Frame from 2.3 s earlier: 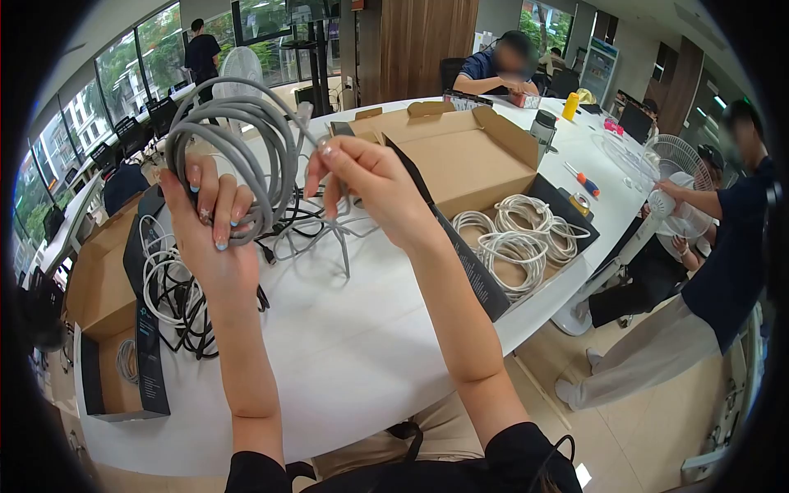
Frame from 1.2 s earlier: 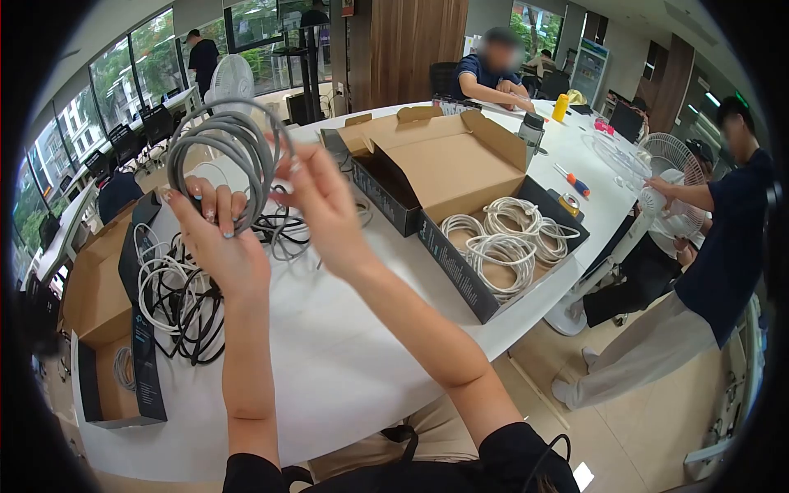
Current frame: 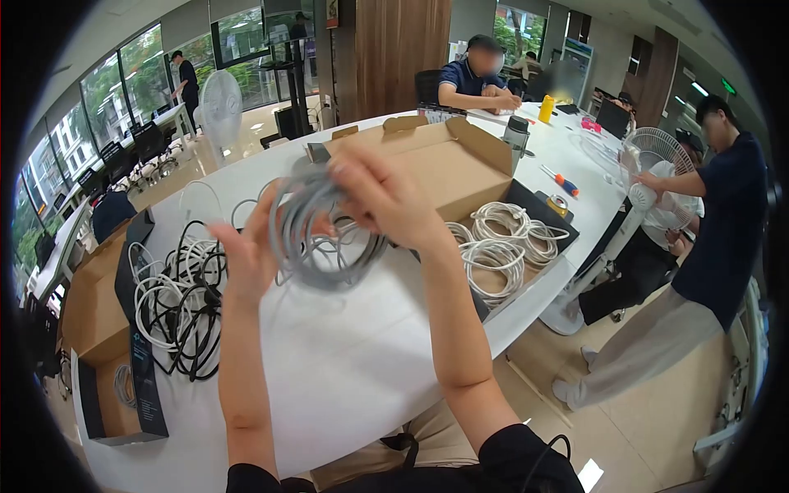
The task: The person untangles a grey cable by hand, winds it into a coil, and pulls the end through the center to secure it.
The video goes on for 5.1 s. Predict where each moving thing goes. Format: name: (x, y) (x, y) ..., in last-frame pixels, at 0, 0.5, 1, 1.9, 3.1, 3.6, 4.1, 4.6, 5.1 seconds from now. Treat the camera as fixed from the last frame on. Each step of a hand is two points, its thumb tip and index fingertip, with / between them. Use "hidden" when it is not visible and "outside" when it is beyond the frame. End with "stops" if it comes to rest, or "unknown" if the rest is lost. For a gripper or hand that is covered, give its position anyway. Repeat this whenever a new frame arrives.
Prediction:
grey cable being coiled: (325, 228) (331, 276) (314, 230) (306, 231) (51, 299) hidden hidden hidden (99, 398)
left hand: (243, 208)/(317, 200) (278, 201)/(315, 248) (268, 198)/(307, 220) (274, 262)/(314, 217) (42, 323)/(37, 287) unknown
right hand: (337, 166)/(341, 187) (308, 218)/(329, 220) (307, 161)/(329, 168) (316, 167)/(318, 184) (313, 210)/(332, 212) (317, 187)/(334, 198) (314, 218)/(335, 176) (416, 132)/(442, 113) (305, 243)/(322, 233)

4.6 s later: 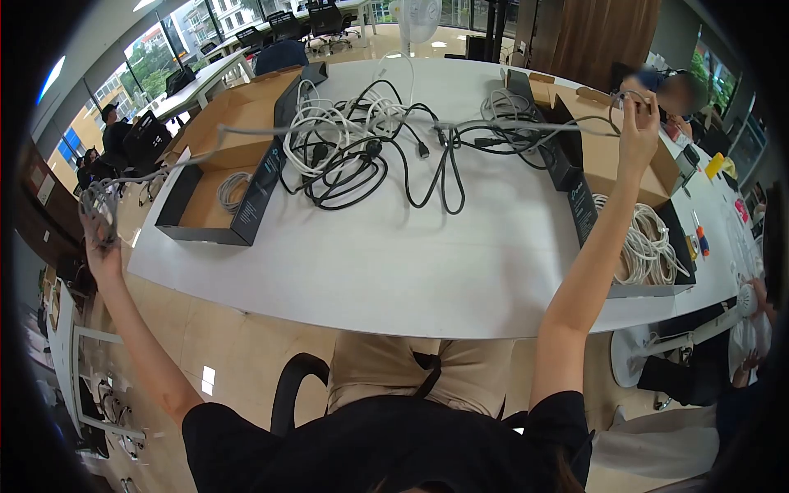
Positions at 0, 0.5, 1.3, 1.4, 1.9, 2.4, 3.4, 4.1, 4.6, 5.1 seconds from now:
grey cable being coiled: (100, 212) (238, 145) (388, 74) (390, 73) (442, 81) (436, 93) (434, 97) (440, 90) (441, 137) (388, 96)
left hand: (90, 223)/(93, 210) (188, 112)/(215, 126) (330, 53)/(362, 64) (339, 61)/(368, 72) (403, 89)/(432, 110) (404, 62)/(415, 52) (393, 58)/(415, 78) (398, 82)/(424, 84) (441, 97)/(446, 125) (354, 51)/(378, 72)
right hand: (627, 98)/(647, 97) (520, 125)/(532, 127) (450, 77)/(430, 64) (447, 76)/(423, 63) (492, 68)/(472, 68) (464, 71)/(463, 71) (492, 78)/(467, 83) (484, 59)/(464, 63) (448, 91)/(447, 88) (489, 104)/(488, 109)

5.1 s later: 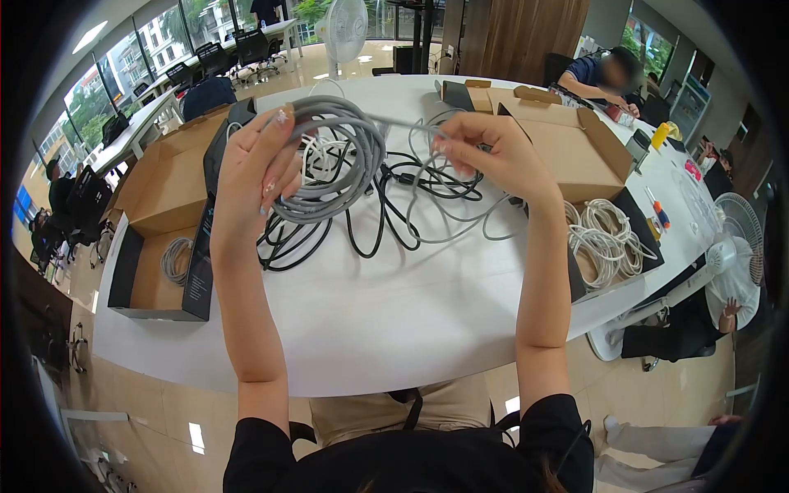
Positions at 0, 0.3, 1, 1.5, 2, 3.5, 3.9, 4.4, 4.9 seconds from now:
grey cable being coiled: (327, 158) (373, 172) (422, 188) (358, 140) (389, 139) (408, 156) (558, 183) (671, 250) (610, 277)
left hand: (278, 107)/(311, 130) (340, 122)/(361, 136) (396, 140)/(412, 148) (282, 110)/(322, 116) (327, 133)/(366, 134) (348, 138)/(378, 169) (507, 156)/(518, 182) (674, 252)/(664, 254) (623, 309)/(620, 287)
right hand: (445, 147)/(443, 151) (482, 89)/(468, 86) (478, 93)/(476, 85) (446, 107)/(427, 120) (429, 108)/(414, 123) (433, 128)/(428, 137) (575, 148)/(571, 146) (730, 207)/(693, 171) (511, 196)/(524, 189)

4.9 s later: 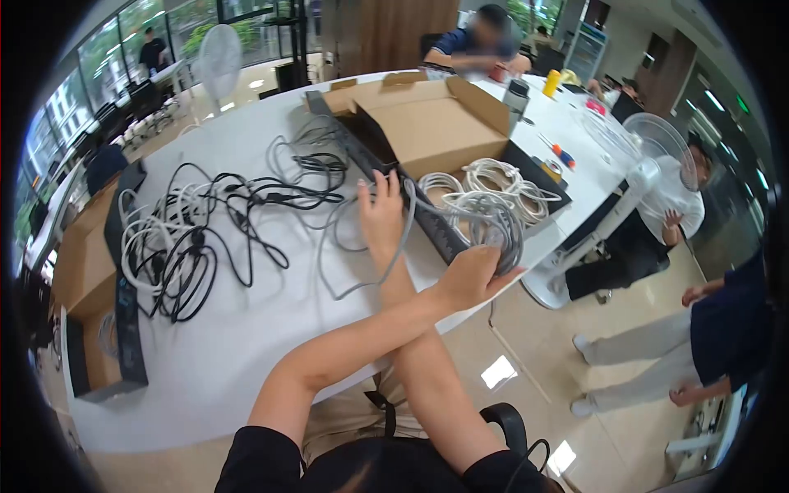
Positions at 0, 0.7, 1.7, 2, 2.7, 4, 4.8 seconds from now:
grey cable being coiled: (487, 234) (301, 380) (59, 283) (113, 195) (235, 314) (191, 207) (135, 190)
left hand: (513, 263)/(502, 241) (185, 418)/(283, 432) unknown
right hand: (364, 186)/(379, 175) (298, 322)/(271, 253) (170, 216)/(183, 231) (186, 161)/(165, 119) (257, 283)/(207, 255) (221, 150)/(230, 143) (200, 165)/(205, 184)

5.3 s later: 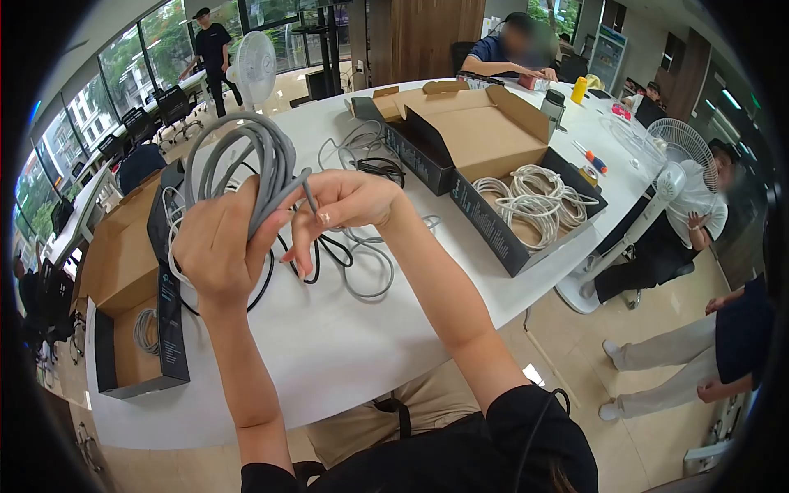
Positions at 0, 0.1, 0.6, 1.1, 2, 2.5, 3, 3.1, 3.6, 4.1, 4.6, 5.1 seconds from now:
grey cable being coiled: (244, 166) (257, 171) (274, 167) (329, 233) (253, 173) (329, 180) (408, 169) (415, 160) (254, 169) (353, 159) (354, 127) (370, 166)
left hand: (286, 207)/(252, 179) (293, 213)/(262, 185) (263, 203)/(253, 187) (248, 191)/(274, 192) (181, 169)/(231, 176) (222, 181)/(299, 153) (377, 162)/(387, 167) (373, 160)/(386, 161) (143, 183)/(173, 193) (320, 129)/(332, 161) (272, 111)/(331, 129) (364, 196)/(369, 145)
right hand: (322, 215)/(274, 225) (321, 214)/(285, 223) (350, 120)/(330, 109) (419, 88)/(396, 72) (269, 146)/(259, 124) (332, 144)/(331, 123) (395, 177)/(398, 77) (407, 182)/(403, 65) (388, 130)/(378, 142) (537, 74)/(537, 67) (442, 111)/(425, 84) (436, 146)/(403, 103)

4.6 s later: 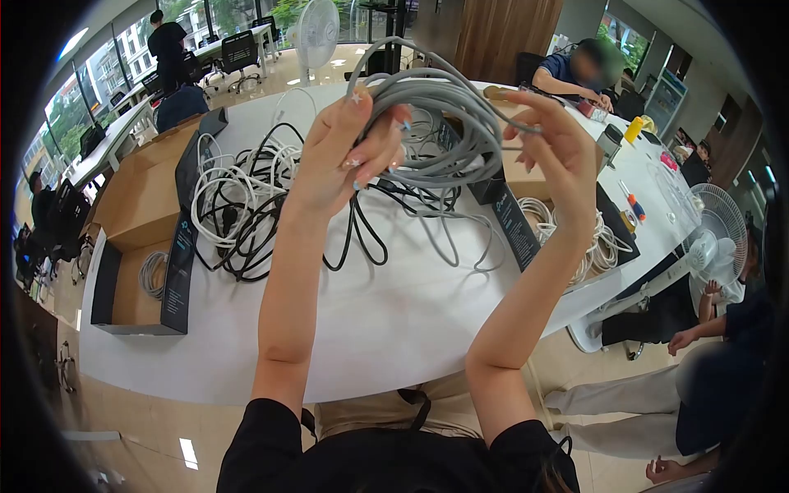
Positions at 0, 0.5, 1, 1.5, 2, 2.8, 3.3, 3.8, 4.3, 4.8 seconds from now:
grey cable being coiled: (434, 123) (444, 172) (457, 164) (445, 197) (422, 193) (452, 119) (403, 120) (417, 182) (338, 166) (342, 173)
left hand: (349, 83)/(410, 120) (437, 208)/(447, 148) (481, 211)/(483, 145) (460, 270)/(458, 200) (375, 255)/(434, 196) (449, 139)/(444, 107) (305, 129)/(387, 77) (366, 98)/(427, 182) (293, 149)/(315, 176) (288, 178)/(339, 168)
right hand: (526, 130)/(514, 96) (520, 171)/(490, 111) (499, 96)/(492, 73) (508, 282)/(473, 69) (442, 232)/(421, 116) (478, 82)/(493, 77) (409, 160)/(430, 69) (430, 162)/(416, 120) (470, 197)/(437, 180) (452, 244)/(370, 128)

